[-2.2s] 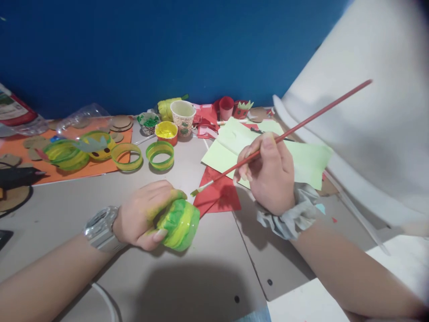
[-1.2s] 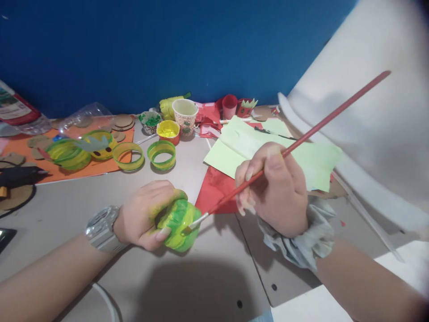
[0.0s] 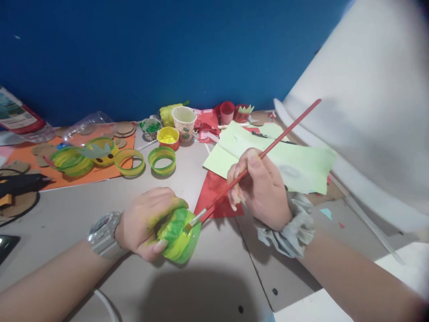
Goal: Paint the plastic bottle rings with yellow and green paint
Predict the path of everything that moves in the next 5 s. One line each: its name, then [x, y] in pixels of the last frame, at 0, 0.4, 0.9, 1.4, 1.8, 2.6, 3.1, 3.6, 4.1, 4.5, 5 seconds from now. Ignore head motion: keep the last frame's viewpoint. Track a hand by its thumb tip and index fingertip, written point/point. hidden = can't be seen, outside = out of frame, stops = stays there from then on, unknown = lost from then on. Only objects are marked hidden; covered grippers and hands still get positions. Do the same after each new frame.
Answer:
green and yellow painted bottle base: [180, 236] [181, 236] [183, 217] [188, 204] [195, 219] [199, 219] [198, 216] [194, 207] [174, 205] [171, 209] [181, 195]
long red paintbrush: [253, 164] [251, 162] [241, 156] [249, 157] [272, 151] [364, 157] [383, 184] [385, 169] [199, 87] [164, 92] hidden
left hand: [171, 239]/[184, 218] [172, 241]/[185, 218] [172, 248]/[186, 190] [187, 229]/[181, 177] [187, 248]/[197, 195] [190, 238]/[202, 200] [190, 232]/[200, 195] [188, 225]/[195, 188] [174, 233]/[172, 182] [167, 246]/[176, 184] [178, 215]/[177, 175]
right hand: [249, 147]/[241, 169] [247, 146]/[239, 167] [249, 136]/[243, 157] [268, 126]/[256, 153] [272, 133]/[258, 158] [314, 162]/[286, 186] [333, 177]/[301, 197] [337, 159]/[305, 163] [167, 105]/[171, 104] [143, 104]/[154, 108] unknown

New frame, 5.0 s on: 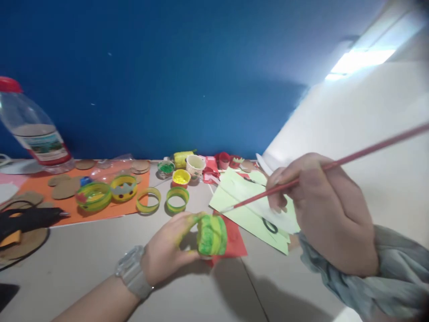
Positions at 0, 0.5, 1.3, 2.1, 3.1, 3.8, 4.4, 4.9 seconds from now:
green and yellow painted bottle base: [212, 235] [217, 243] [218, 242] [217, 242] [217, 245] [222, 257] [224, 264] [226, 266]
long red paintbrush: [314, 171] [318, 170] [324, 193] [327, 230] [340, 210] [310, 181] [308, 184] [320, 190]
left hand: [210, 254]/[207, 217] [211, 258]/[212, 223] [214, 259]/[214, 223] [213, 259]/[211, 221] [214, 265]/[212, 223] [215, 272]/[220, 237] [214, 276]/[222, 243] [215, 278]/[223, 243]
right hand: [306, 166]/[281, 186] [292, 178]/[278, 200] [291, 198]/[280, 215] [292, 227]/[288, 244] [302, 211]/[292, 226] [290, 181]/[284, 201] [286, 188]/[280, 207] [301, 195]/[293, 211]

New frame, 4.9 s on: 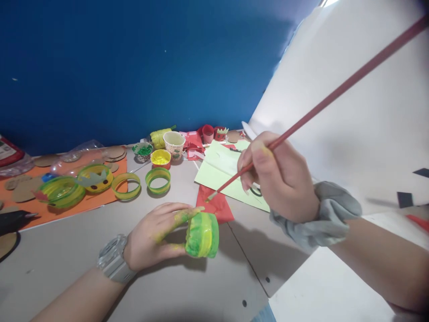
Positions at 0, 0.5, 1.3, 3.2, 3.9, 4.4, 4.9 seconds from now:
green and yellow painted bottle base: [202, 235] [199, 228] [190, 225] [191, 216] [202, 228] [194, 221] [184, 207]
long red paintbrush: [282, 139] [316, 160] [238, 234] [214, 244] [237, 237] [237, 219] [325, 226]
left hand: [193, 247]/[198, 215] [192, 241]/[194, 207] [188, 236]/[184, 201] [179, 226]/[184, 209] [192, 240]/[188, 203] [190, 233]/[186, 207] [183, 220]/[177, 197]
right hand: [261, 149]/[254, 171] [289, 159]/[269, 167] [213, 241]/[209, 188] [185, 240]/[195, 203] [212, 252]/[206, 212] [218, 224]/[218, 187] [316, 217]/[297, 201]

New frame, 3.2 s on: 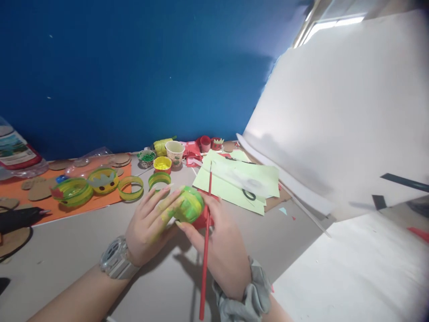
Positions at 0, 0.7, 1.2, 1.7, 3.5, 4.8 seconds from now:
green and yellow painted bottle base: [189, 205] [198, 217] [191, 213] [183, 201] [165, 208] [167, 213]
long red paintbrush: [207, 225] [226, 221] [227, 209] [282, 200] [265, 170] [256, 183]
left hand: [179, 217]/[183, 196] [189, 229]/[187, 197] [188, 223]/[184, 200] [182, 212]/[177, 192] [162, 191]/[174, 195] [164, 195]/[173, 202]
right hand: [184, 222]/[192, 194] [205, 233]/[202, 201] [211, 214]/[212, 183] [278, 196]/[264, 184] [254, 166]/[238, 180] [247, 173]/[236, 189]

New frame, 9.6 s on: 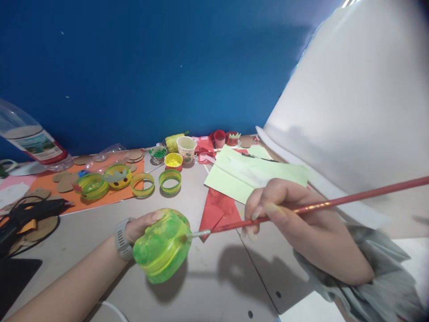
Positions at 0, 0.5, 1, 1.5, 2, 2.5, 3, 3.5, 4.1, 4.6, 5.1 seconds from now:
green and yellow painted bottle base: hidden hidden hidden [196, 214] [195, 214] [196, 215] [197, 216] [193, 213] [183, 215] [182, 212] [178, 197]
long red paintbrush: [298, 211] [303, 203] [319, 184] [328, 237] [312, 256] [318, 252] [318, 246] [289, 163] [186, 139] [218, 117] [231, 120]
right hand: [264, 204]/[267, 224] [266, 196]/[268, 213] [280, 172]/[275, 182] [304, 205]/[295, 227] [265, 225]/[261, 241] [269, 225]/[267, 240] [271, 221]/[269, 236] [237, 158]/[239, 166] [168, 148]/[172, 146] [182, 126]/[184, 137] [203, 121]/[207, 153]

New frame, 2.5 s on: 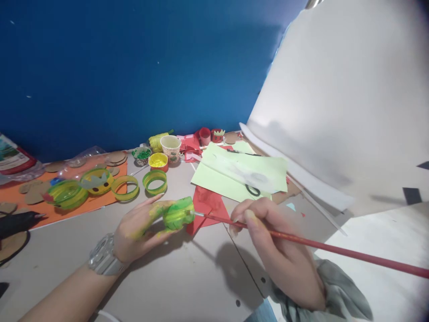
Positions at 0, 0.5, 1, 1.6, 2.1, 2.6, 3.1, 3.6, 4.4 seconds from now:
green and yellow painted bottle base: [179, 214] [180, 215] [176, 212] [165, 216] [164, 213] [160, 197] [164, 200] stops
long red paintbrush: [285, 236] [286, 230] [255, 156] [166, 138] [189, 114] [181, 115] [187, 124] [192, 121] [189, 124]
left hand: [170, 224]/[175, 204] [173, 225]/[177, 208] [174, 227]/[174, 206] [167, 232]/[166, 205] [166, 226]/[161, 203] [158, 211]/[145, 192] [159, 213]/[147, 195] [162, 214]/[150, 194] [163, 214]/[151, 194]
right hand: [243, 216]/[243, 231] [247, 213]/[245, 227] [210, 154]/[213, 162] [148, 148]/[153, 146] [154, 125]/[159, 136] [155, 116]/[168, 150] [165, 118]/[175, 150] [174, 116]/[179, 147] [168, 126]/[180, 149]

